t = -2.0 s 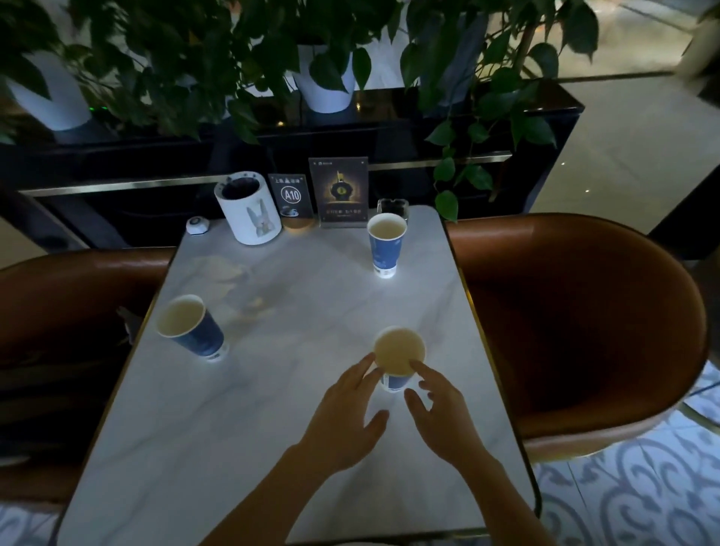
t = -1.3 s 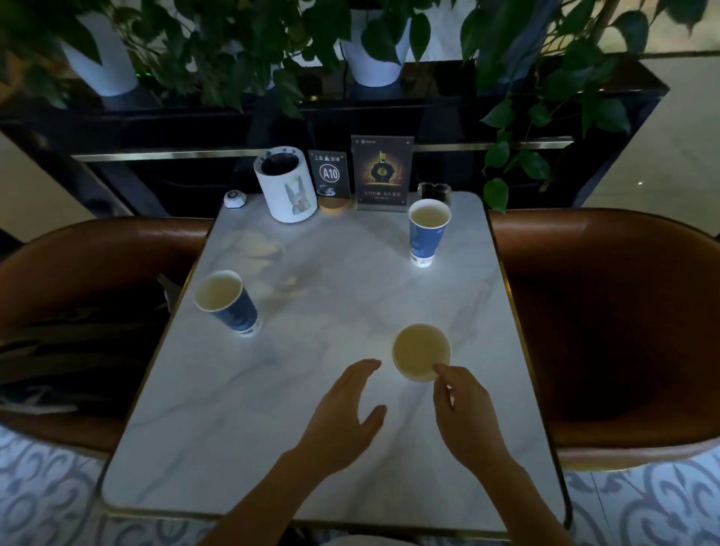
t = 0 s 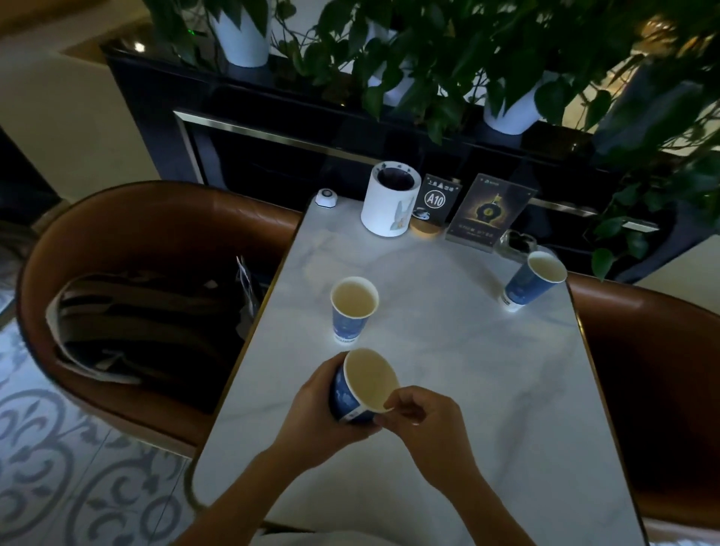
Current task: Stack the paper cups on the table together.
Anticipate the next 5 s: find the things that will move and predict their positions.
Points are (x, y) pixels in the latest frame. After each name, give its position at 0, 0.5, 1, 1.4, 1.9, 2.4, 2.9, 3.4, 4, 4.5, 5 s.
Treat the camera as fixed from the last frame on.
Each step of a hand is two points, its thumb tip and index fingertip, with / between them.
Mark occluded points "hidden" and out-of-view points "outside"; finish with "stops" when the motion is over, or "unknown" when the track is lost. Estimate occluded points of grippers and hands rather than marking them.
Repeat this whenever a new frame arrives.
blue paper cup: (360, 388) (313, 369) (294, 371) (291, 374) (301, 373) (313, 381) (329, 388) (333, 400) (346, 423) (417, 421) (478, 386)
blue paper cup: (352, 310) (352, 310) (352, 310) (356, 308) (372, 334) (374, 342) (350, 368) (354, 380) (367, 409) (436, 410) (489, 377)
left hand: (383, 426)/(361, 360) (335, 400)/(312, 351) (315, 395)/(289, 351) (312, 399)/(285, 354) (320, 401)/(296, 352) (333, 409)/(316, 357) (352, 411)/(336, 369) (356, 426)/(344, 376) (372, 457)/(360, 392) (449, 458)/(430, 398) (506, 418)/(486, 365)
right hand: (376, 416)/(383, 409) (346, 378)/(351, 358) (359, 323)/(363, 302) (370, 311)/(371, 308) (383, 285)/(397, 308) (395, 290)/(400, 313) (366, 351)/(353, 343) (352, 367)/(354, 375) (358, 384)/(360, 397) (438, 389)/(445, 402) (525, 361)/(523, 369)

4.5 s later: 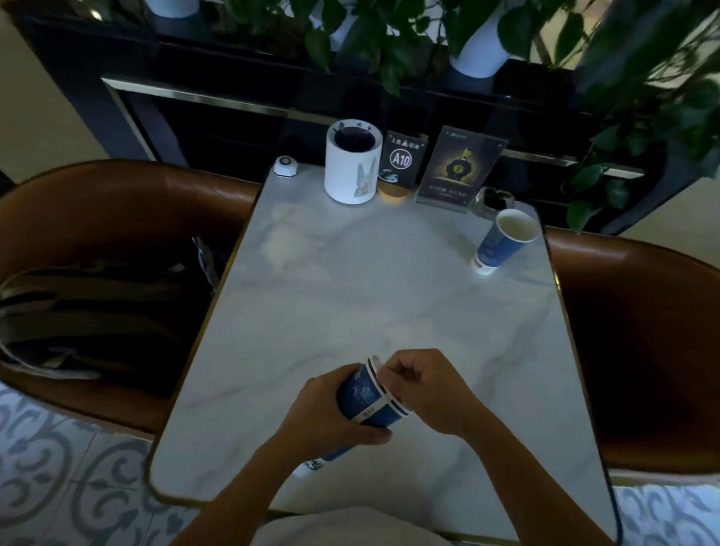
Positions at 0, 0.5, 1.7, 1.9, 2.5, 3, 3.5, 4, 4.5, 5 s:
blue paper cup: (362, 402) (443, 354) (426, 339) (419, 358) (394, 398) (371, 410) (331, 410) (289, 424) (282, 441) (423, 481)
blue paper cup: (384, 388) (449, 346) (428, 335) (422, 351) (407, 376) (388, 391) hidden hidden hidden hidden
blue paper cup: (504, 241) (504, 241) (527, 280) (518, 295) (476, 330) (419, 367) (369, 380) (320, 406) (328, 418) (496, 477)
left hand: (392, 439)/(377, 377) (456, 392)/(438, 338) (431, 380)/(419, 325) (426, 396)/(413, 340) (412, 431)/(394, 366) (397, 441)/(379, 373) (373, 430)/(361, 376) (337, 462)/(333, 389) (314, 484)/(315, 411) (365, 482)/(370, 448)
right hand: (378, 370)/(382, 384) (480, 330)/(477, 340) (547, 255)/(558, 273) (549, 262)/(549, 284) (516, 290)/(508, 307) (445, 324)/(436, 341) (341, 401)/(345, 342) (286, 424)/(303, 365) (303, 429)/(323, 378) (463, 463)/(490, 427)

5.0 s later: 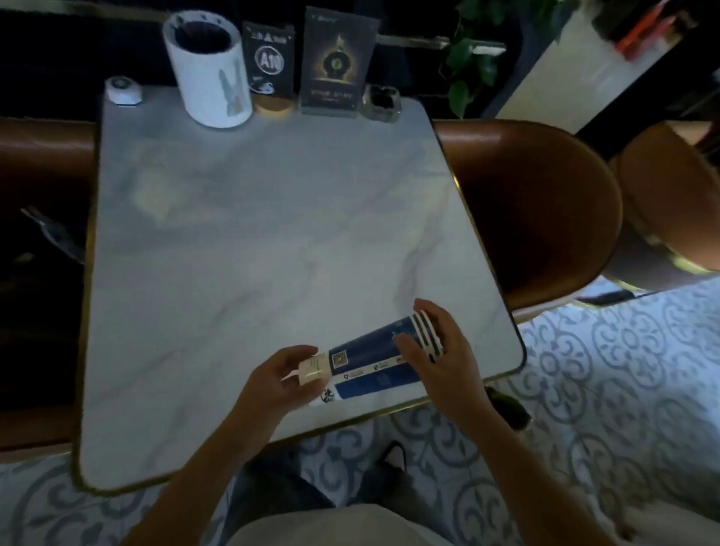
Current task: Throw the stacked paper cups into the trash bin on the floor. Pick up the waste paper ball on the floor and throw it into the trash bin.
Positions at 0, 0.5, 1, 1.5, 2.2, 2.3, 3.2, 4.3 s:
blue paper cup: (369, 362) (585, 404) (596, 422) (541, 410) (527, 407) (524, 407) (519, 407) hidden
blue paper cup: (429, 335) (648, 402) (636, 430) (567, 418) (543, 411) (539, 410) (533, 410) hidden
left hand: (320, 388)/(316, 359) (517, 409)/(507, 391) (546, 411)/(544, 407) (508, 401)/(507, 399) (499, 416)/(497, 410) (497, 417)/(495, 411) (426, 413)/(423, 413) (282, 499)/(282, 500)
right hand: (400, 336)/(416, 300) (606, 403)/(601, 405) (607, 437)/(603, 444) (549, 422)/(545, 422) (519, 418)/(515, 416) (520, 420)/(515, 416) (463, 432)/(465, 411) (339, 473)/(338, 447)

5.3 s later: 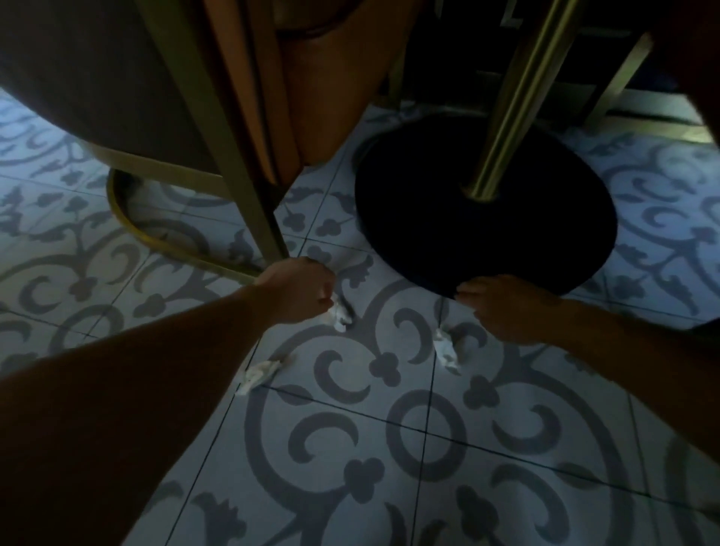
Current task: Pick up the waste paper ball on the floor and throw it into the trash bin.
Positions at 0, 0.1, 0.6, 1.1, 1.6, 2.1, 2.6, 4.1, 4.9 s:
crumpled white paper ball: (339, 314) (339, 314) (339, 314) (349, 321) (354, 312) (361, 302) (368, 291) (375, 296) (353, 304)
crumpled white paper ball: (447, 350) (447, 350) (447, 350) (447, 350) (447, 350) (447, 350) (447, 350) (390, 321) (369, 313)
left hand: (333, 296)/(328, 292) (329, 301)/(325, 293) (343, 320)/(341, 304) (352, 350)/(357, 304) (343, 344)/(346, 328) (374, 290)/(370, 297) (385, 255)/(394, 290) (373, 234)/(395, 288) (392, 252)/(391, 308)
right hand: (476, 316)/(459, 296) (490, 319)/(469, 306) (498, 331)/(478, 309) (483, 348)/(456, 324) (484, 357)/(454, 331) (485, 355)/(453, 332) (484, 363)/(448, 337) (443, 343)/(404, 314) (427, 338)/(387, 311)

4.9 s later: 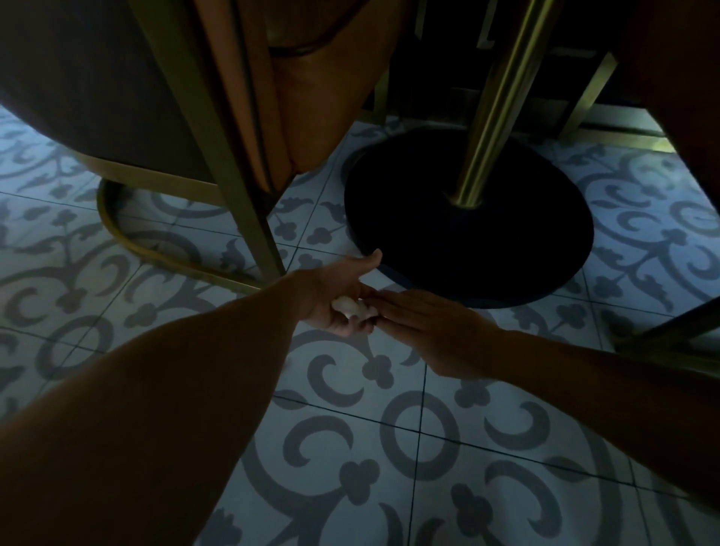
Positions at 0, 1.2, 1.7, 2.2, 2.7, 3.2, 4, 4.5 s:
crumpled white paper ball: (347, 306) (126, 384) outside hidden hidden hidden hidden hidden
crumpled white paper ball: (362, 314) (137, 386) outside hidden hidden hidden hidden hidden
crumpled white paper ball: hidden (253, 409) outside outside hidden hidden hidden hidden
left hand: (383, 254)/(384, 308) (127, 341)/(132, 370) outside unknown
right hand: (418, 336)/(379, 311) (298, 426)/(272, 421) outside outside unknown

